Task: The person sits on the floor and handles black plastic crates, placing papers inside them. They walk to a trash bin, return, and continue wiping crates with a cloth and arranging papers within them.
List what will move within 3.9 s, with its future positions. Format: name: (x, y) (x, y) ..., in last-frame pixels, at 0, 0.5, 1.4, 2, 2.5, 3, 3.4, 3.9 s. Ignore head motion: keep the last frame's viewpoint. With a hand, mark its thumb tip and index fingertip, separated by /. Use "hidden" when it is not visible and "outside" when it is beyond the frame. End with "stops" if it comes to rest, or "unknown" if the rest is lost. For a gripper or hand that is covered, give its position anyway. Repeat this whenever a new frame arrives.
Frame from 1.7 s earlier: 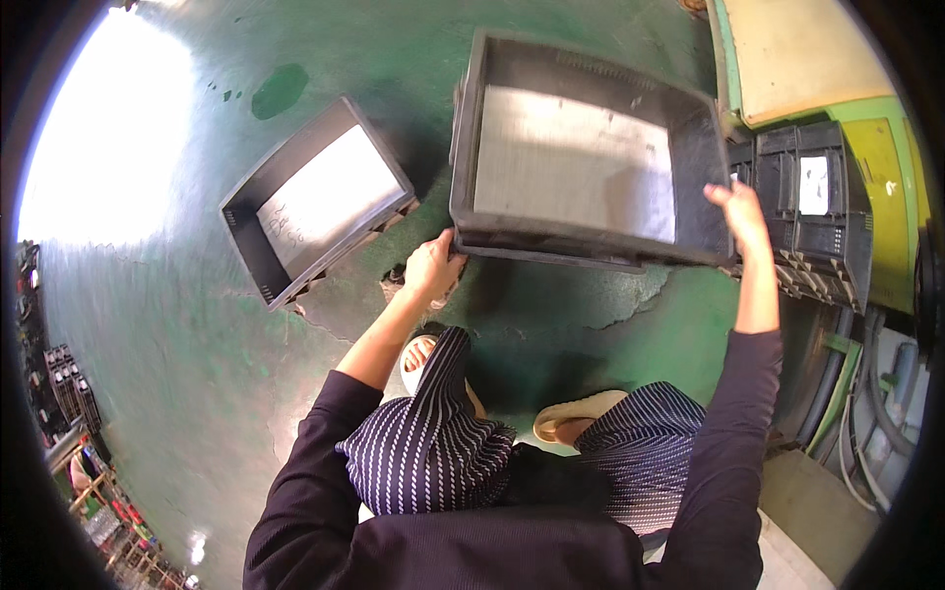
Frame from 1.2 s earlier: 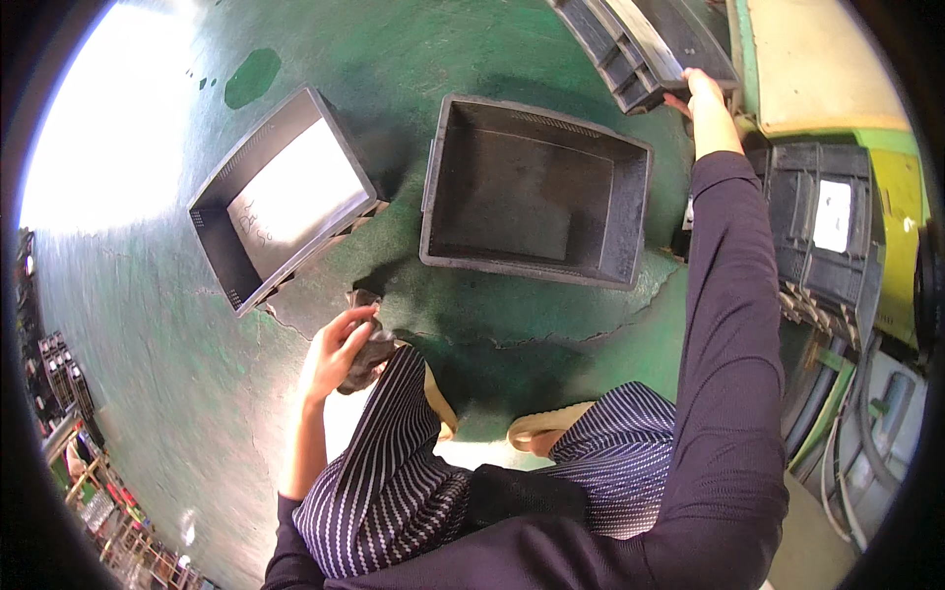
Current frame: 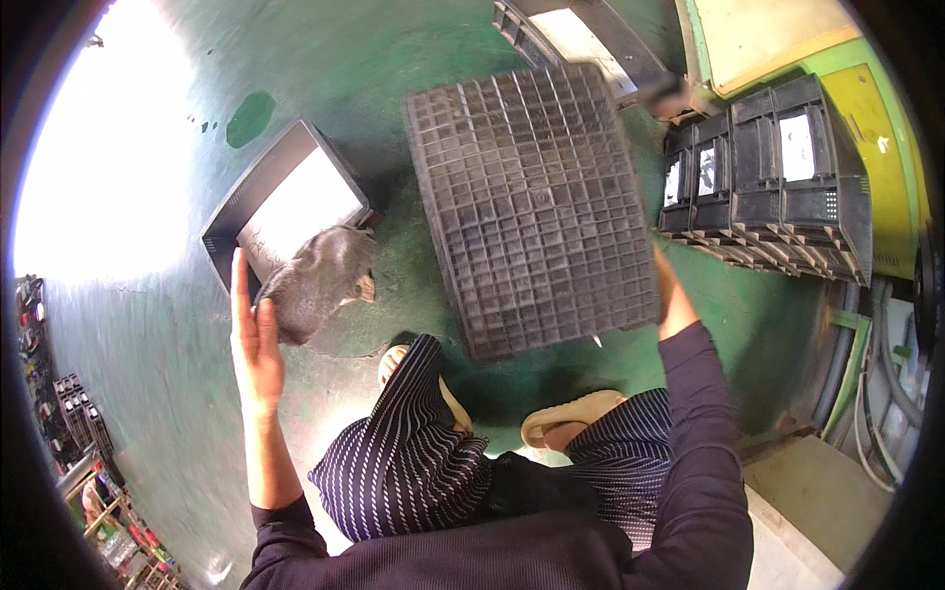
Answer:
black plastic crate: (532, 209) (558, 179) (534, 233) (539, 239) (535, 230) (541, 234) (538, 228) (536, 211)
gray cloth: (317, 280) (283, 304) (550, 220) (598, 216) (512, 196) (562, 286) (502, 261) (494, 243)
left hand: (257, 302)/(236, 257) (167, 291)/(167, 239) (475, 193)/(459, 138) (461, 200)/(448, 163) (453, 187)/(446, 149) (464, 182)/(461, 147) (465, 186)/(461, 150) (456, 173)/(445, 138)
right hand: (627, 214)/(600, 214) (649, 166)/(652, 198) (598, 269)/(604, 243) (587, 228)/(601, 211) (519, 221)/(502, 200) (577, 301)/(575, 301) (494, 282)/(491, 276) (470, 269)/(459, 268)

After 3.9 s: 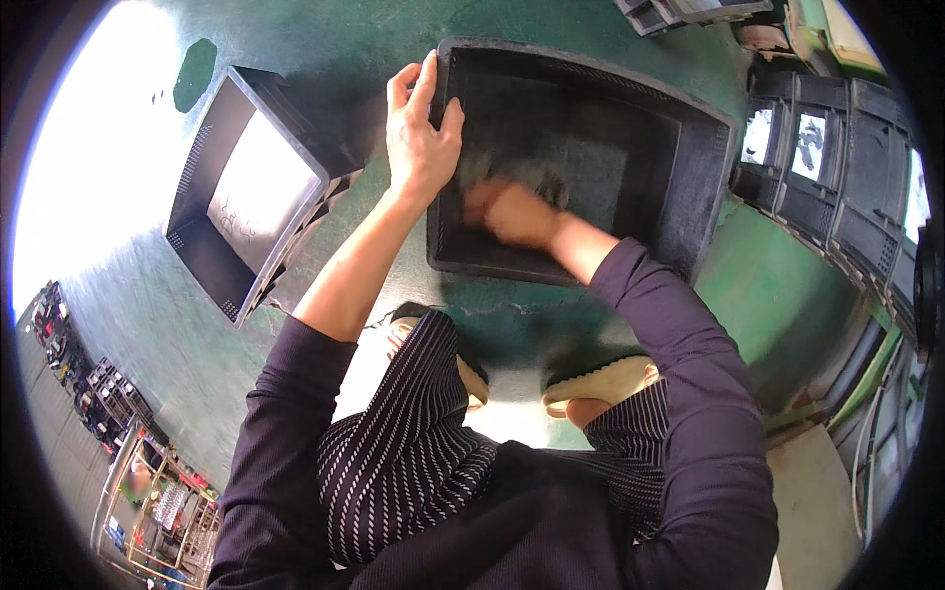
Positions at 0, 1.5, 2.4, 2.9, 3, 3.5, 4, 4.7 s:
black plastic crate: (579, 165) (596, 141) (599, 134) (579, 140) (582, 143) (580, 146) (576, 140) (584, 132)
gray cloth: (517, 189) (524, 134) (453, 40) (631, 49) (682, 70) (680, 237) (494, 206) (559, 84)
left hand: (455, 104)/(434, 55) (445, 93)/(446, 73) (441, 91)/(460, 76) (456, 116)/(425, 78) (456, 115)/(426, 75) (453, 109)/(423, 74) (455, 105)/(426, 68) (465, 99)/(437, 75)
right hand: (486, 221)/(472, 219) (540, 149)/(522, 113) (444, 36)/(458, 27) (629, 29)/(637, 29) (683, 55)/(688, 50) (682, 260)/(691, 238) (514, 232)/(522, 217) (513, 79)/(536, 63)

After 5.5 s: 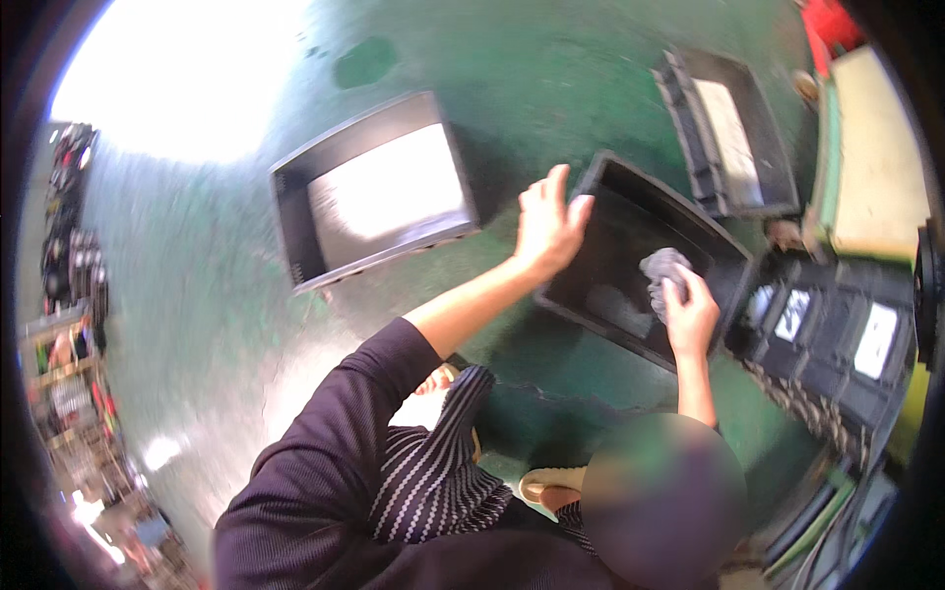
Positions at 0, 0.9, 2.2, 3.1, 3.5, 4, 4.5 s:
black plastic crate with white label: (375, 192) (375, 192) (375, 192) (375, 192) (375, 192) (366, 236) (394, 235)
black plastic crate: (642, 263) (642, 263) (642, 263) (642, 263) (642, 263) (610, 209) (415, 32)
gray cloth: (664, 277) (514, 354) (506, 363) stops
paper sheet with printed pictures: (387, 192) (383, 210) (500, 145) (628, 267) (632, 262) (519, 38) (519, 38)
left hand: (586, 201)/(563, 170) (415, 220)/(400, 179) (334, 127)/(395, 100) (471, 197)/(487, 182) (433, 220)/(438, 192) (381, 313)/(390, 294) (409, 321)/(420, 300)
right hand: (670, 282)/(676, 266) (481, 324)/(487, 324) (601, 236)/(600, 232) (705, 291)/(711, 285) (633, 284)/(651, 249) (671, 297)/(688, 292) (461, 104)/(481, 71)

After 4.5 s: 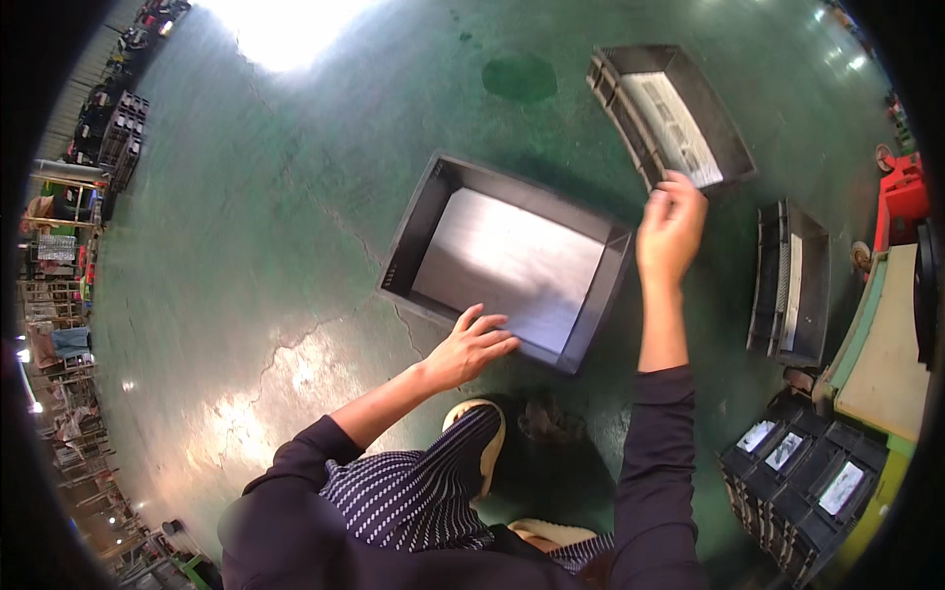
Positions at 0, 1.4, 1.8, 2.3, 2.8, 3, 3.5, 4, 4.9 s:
black plastic crate with white label: (506, 263) (524, 266) (506, 271) (537, 259) (591, 237) (601, 234) (617, 351) (681, 328) (701, 323)
black plastic crate: (672, 121) (755, 259) stops
gray cloth: (552, 422) (552, 422) (552, 422) (543, 412) (613, 475) (632, 506) (586, 443) stops
white paper sheet: (509, 268) (684, 448) (699, 458) stops
white sticker label: hidden hidden hidden (669, 400) (669, 400) (669, 400) (669, 400) (738, 403) (754, 378)
left hand: (493, 354)/(516, 341) (474, 268)/(466, 251) (463, 285)/(481, 289) (475, 264)/(493, 265) (523, 228)/(535, 236) (530, 220)/(551, 233) (614, 198)/(632, 228) (753, 277)/(748, 252) (771, 257)/(770, 239)
right hand: (649, 192)/(676, 173) (711, 464)/(733, 454) (661, 441)/(675, 425) (563, 434)/(572, 425) (628, 493)/(630, 498) (642, 520)/(647, 526) (657, 454)/(720, 376) (741, 378)/(756, 366) (767, 321)/(775, 322)

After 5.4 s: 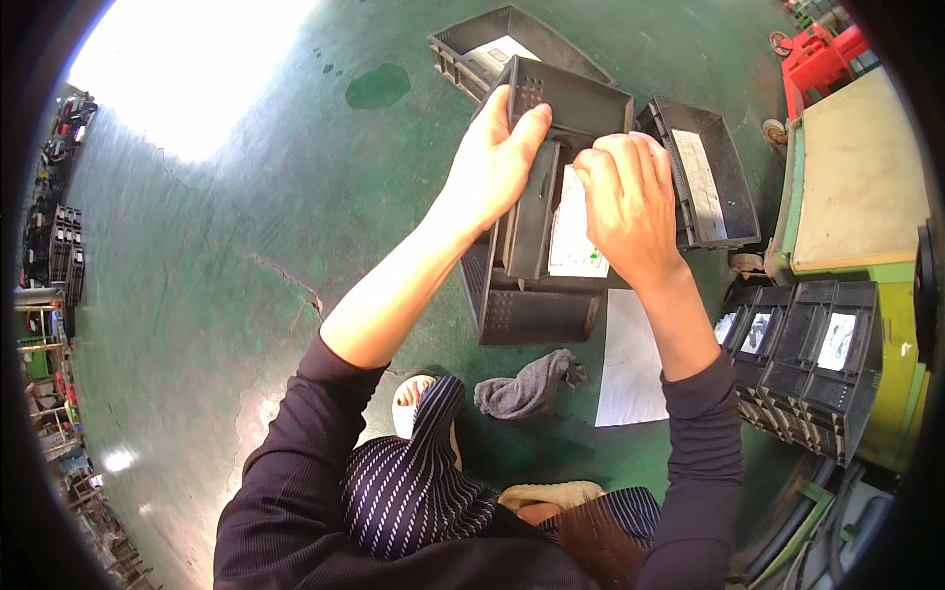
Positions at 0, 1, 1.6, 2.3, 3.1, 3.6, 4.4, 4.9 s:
black plastic crate with white label: (540, 206) (510, 178) (507, 162) (512, 170) (517, 164) (586, 140) stops
white sticker label: (577, 224) (575, 107) (544, 147) (575, 61) (658, 49) (685, 114) (669, 234) (673, 264)
left hand: (544, 108)/(544, 96) (483, 66)/(488, 63) (487, 53)/(502, 49) (506, 58)/(509, 55) (517, 61)/(513, 62) (659, 182)/(662, 152) (660, 214)/(664, 222) (661, 252)/(661, 270)
right hand: (584, 171)/(588, 161) (599, 225)/(610, 168) (591, 197)/(568, 160) (629, 74)/(633, 41) (697, 43)/(716, 14) (695, 142)/(712, 105) (683, 236)/(726, 220) (718, 243)/(761, 221)

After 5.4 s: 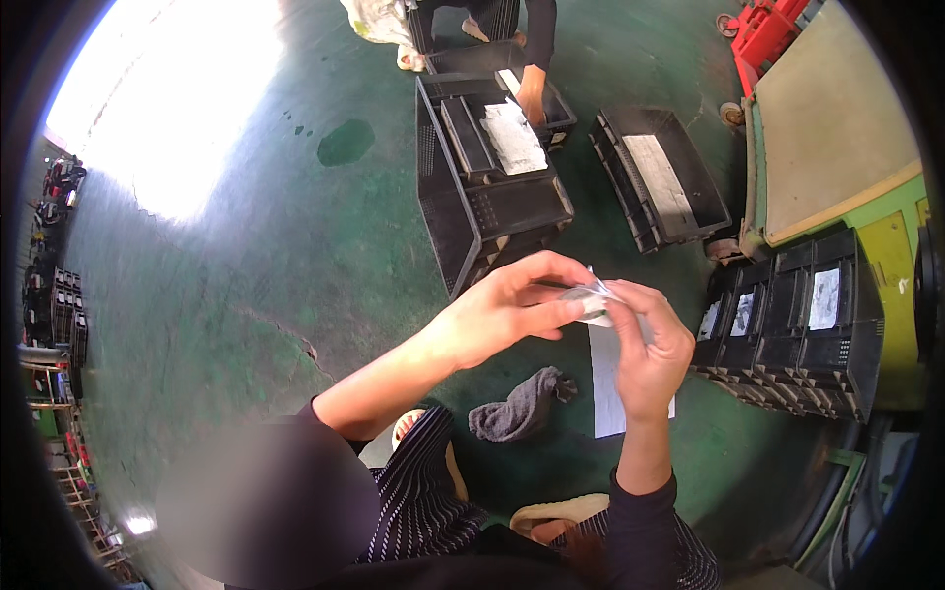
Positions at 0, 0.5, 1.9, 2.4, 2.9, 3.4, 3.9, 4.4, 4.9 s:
black plastic crate with white label: (490, 180) (501, 178) (503, 250) (533, 171) stops
white paper sheet: (613, 383) (613, 383) (613, 383) (613, 383) (613, 383) (613, 383) (613, 383) (612, 356) (615, 362)
white sticker label: (591, 301) (638, 325) (639, 338) (655, 355) (616, 330) (623, 313) (601, 329) (663, 426) hidden
left hand: (579, 310)/(586, 284) (475, 275)/(461, 263) (508, 324)/(531, 295) (583, 241)/(596, 214) (617, 283)/(616, 288) (612, 292)/(616, 297) (576, 294)/(578, 303) (506, 280)/(506, 288) (483, 273)/(479, 293)
right hand: (611, 301)/(616, 288) (662, 316)/(645, 321) (635, 324)/(637, 305) (673, 333)/(652, 308) (617, 319)/(624, 288) (621, 306)/(619, 287) (589, 319)/(585, 303) (656, 417)/(667, 424) (658, 408)/(670, 412)

